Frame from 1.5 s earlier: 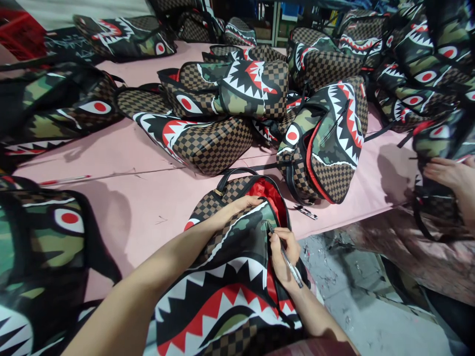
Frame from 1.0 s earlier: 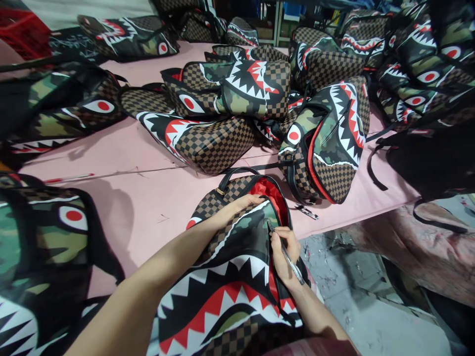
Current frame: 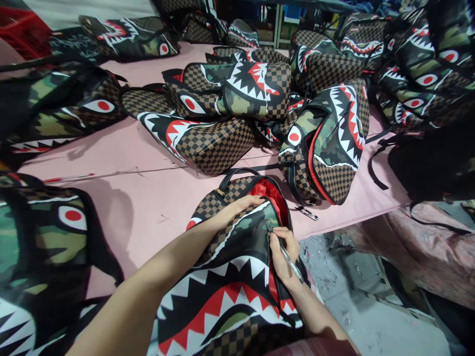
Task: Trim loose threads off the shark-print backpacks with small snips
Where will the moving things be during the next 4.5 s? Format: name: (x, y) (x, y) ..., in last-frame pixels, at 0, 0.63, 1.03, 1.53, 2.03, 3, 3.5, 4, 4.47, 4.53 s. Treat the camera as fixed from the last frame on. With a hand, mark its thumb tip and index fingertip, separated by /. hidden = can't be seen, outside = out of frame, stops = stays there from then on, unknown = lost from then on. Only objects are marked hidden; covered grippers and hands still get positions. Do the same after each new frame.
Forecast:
shark-print checkered backpack: (232, 275) (238, 268) (237, 250) (237, 250) (237, 250) (235, 274) (244, 288) (245, 348) (239, 291) (238, 290)
silver pen: (289, 260) (295, 258) (229, 258) (186, 189) (172, 167) (129, 188) stops
small black thread snips: (307, 213) (307, 213) (307, 213) (307, 213) (301, 225) (287, 255) (298, 254) (364, 263) (324, 346) (326, 341)
left hand: (265, 200)/(269, 202) (268, 196)/(266, 195) (241, 262)/(238, 265) unknown
right hand: (273, 236)/(272, 236) (282, 231)/(280, 231) (244, 229)/(228, 218) (296, 211)/(293, 198) (305, 216)/(302, 208) (274, 274)/(283, 272) (283, 273)/(293, 267) (352, 284)/(328, 253) outside outside

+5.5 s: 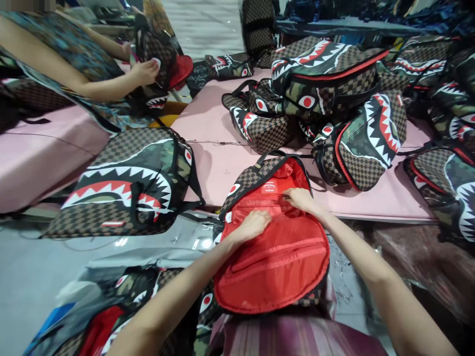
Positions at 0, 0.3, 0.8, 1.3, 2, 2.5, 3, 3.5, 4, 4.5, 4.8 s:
shark-print checkered backpack: (273, 239) (270, 239) (275, 242) (277, 240) (278, 239) (278, 238) (271, 237) (277, 234) (277, 229) stops
small black thread snips: (286, 196) (284, 200) (304, 217) (307, 213) (334, 209) (356, 206) (335, 234) (358, 220) hidden hidden hidden
left hand: (270, 218)/(271, 222) (257, 215)/(261, 210) (237, 196)/(241, 186) unknown
right hand: (285, 200)/(283, 199) (283, 203)/(286, 202) (306, 217)/(307, 219) (306, 213)/(306, 215) (283, 174)/(279, 175) (346, 200)/(339, 201) (332, 228)/(327, 230) (346, 214)/(340, 213) (323, 171)/(322, 175) (322, 171)/(324, 175) (320, 178)/(322, 174)

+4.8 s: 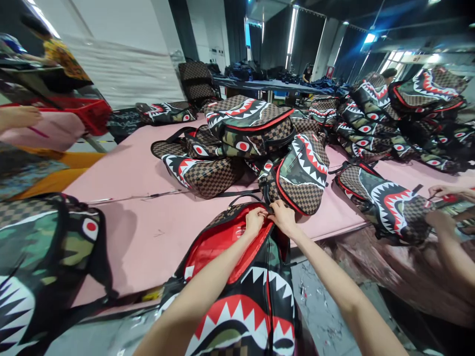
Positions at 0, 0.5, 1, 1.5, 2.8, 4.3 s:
shark-print checkered backpack: (236, 285) (235, 283) (234, 281) (233, 285) (232, 302) (228, 286)
left hand: (263, 215)/(267, 214) (266, 213)/(269, 214) (265, 212)/(269, 215) (264, 211)/(269, 213) (290, 278)/(285, 262) (285, 265)/(283, 268)
right hand: (269, 213)/(270, 208) (274, 210)/(272, 212) (272, 208)/(275, 211) (278, 211)/(276, 213) (293, 266)/(291, 265) (269, 206)/(273, 209)

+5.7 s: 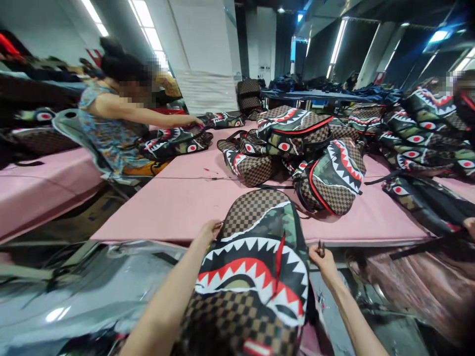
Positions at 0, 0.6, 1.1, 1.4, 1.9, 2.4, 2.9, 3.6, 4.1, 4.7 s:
shark-print checkered backpack: hidden (267, 266) (266, 264) (267, 271) (276, 281) (278, 282) (282, 280) (275, 271) (262, 254) (260, 247)
small black thread snips: (321, 249) (256, 296) (258, 302) (259, 303) (278, 301) (344, 249) (293, 238) (302, 254) hidden hidden
right hand: (308, 252)/(311, 256) (251, 297)/(242, 298) (249, 308)/(242, 313) (251, 309)/(245, 314) (269, 307)/(261, 311) (319, 246)/(308, 242) (287, 249)/(287, 245) (289, 271)/(293, 266) (289, 294)/(284, 297) (287, 300)/(278, 300)

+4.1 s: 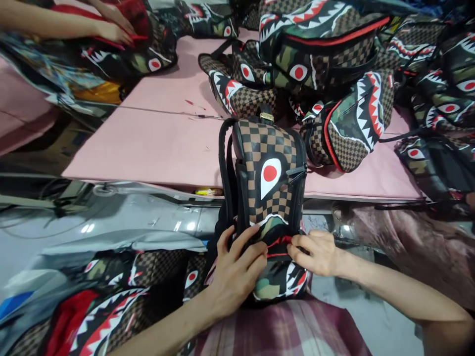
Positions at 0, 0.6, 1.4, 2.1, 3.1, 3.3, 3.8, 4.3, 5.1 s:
shark-print checkered backpack: (267, 210) (265, 202) (264, 199) (262, 200) (261, 200) (259, 202) (260, 210) stops
small black thread snips: hidden hidden (288, 238) hidden hidden (286, 233) (291, 271) (295, 268) (295, 267)
left hand: (257, 256)/(265, 261) (251, 257)/(264, 256) (251, 259)/(266, 258) (246, 259)/(262, 257) (246, 257)/(262, 256) (243, 256)/(259, 252) (264, 233)/(254, 237) (230, 207)/(218, 215) (255, 227)/(250, 235)
right hand: (296, 250)/(289, 251) (292, 253)/(283, 252) (286, 249)/(282, 226) (273, 240)/(283, 246) (275, 235)/(281, 240) (272, 240)/(273, 227) (276, 259)/(281, 258) (282, 256)/(282, 256) (284, 255)/(283, 255)

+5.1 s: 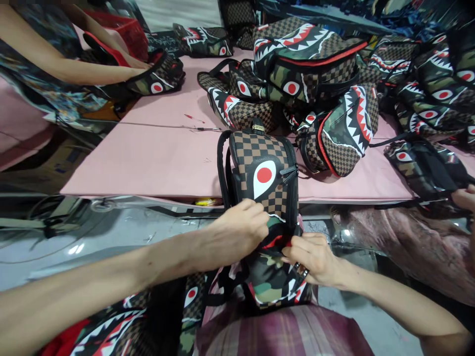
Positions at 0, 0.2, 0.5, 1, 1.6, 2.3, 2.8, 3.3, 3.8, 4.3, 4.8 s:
shark-print checkered backpack: (266, 218) (267, 218) (268, 213) (277, 210) (268, 212) (256, 240) (239, 249) (237, 249) (239, 245) (243, 245) (245, 243)
small black thread snips: (301, 269) (299, 270) (314, 257) (328, 217) (311, 217) (287, 209) (266, 243) hidden hidden hidden hidden
left hand: (260, 233)/(256, 241) (263, 231)/(253, 243) (285, 251)/(283, 254) (302, 251)/(317, 235) (300, 233)/(290, 232) (245, 258)/(238, 268) (231, 259)/(226, 269) (225, 264)/(222, 270) (226, 263)/(225, 269) (228, 260)/(224, 268) (230, 260)/(226, 266)
right hand: (289, 258)/(288, 259) (287, 260)/(286, 260) (304, 244)/(297, 242) (317, 217)/(325, 230) (299, 217)/(302, 227) (278, 222)/(274, 202) (267, 255)/(262, 241) (249, 250)/(248, 245) (250, 253)/(248, 247) (253, 251)/(252, 249) (256, 248)/(254, 243)

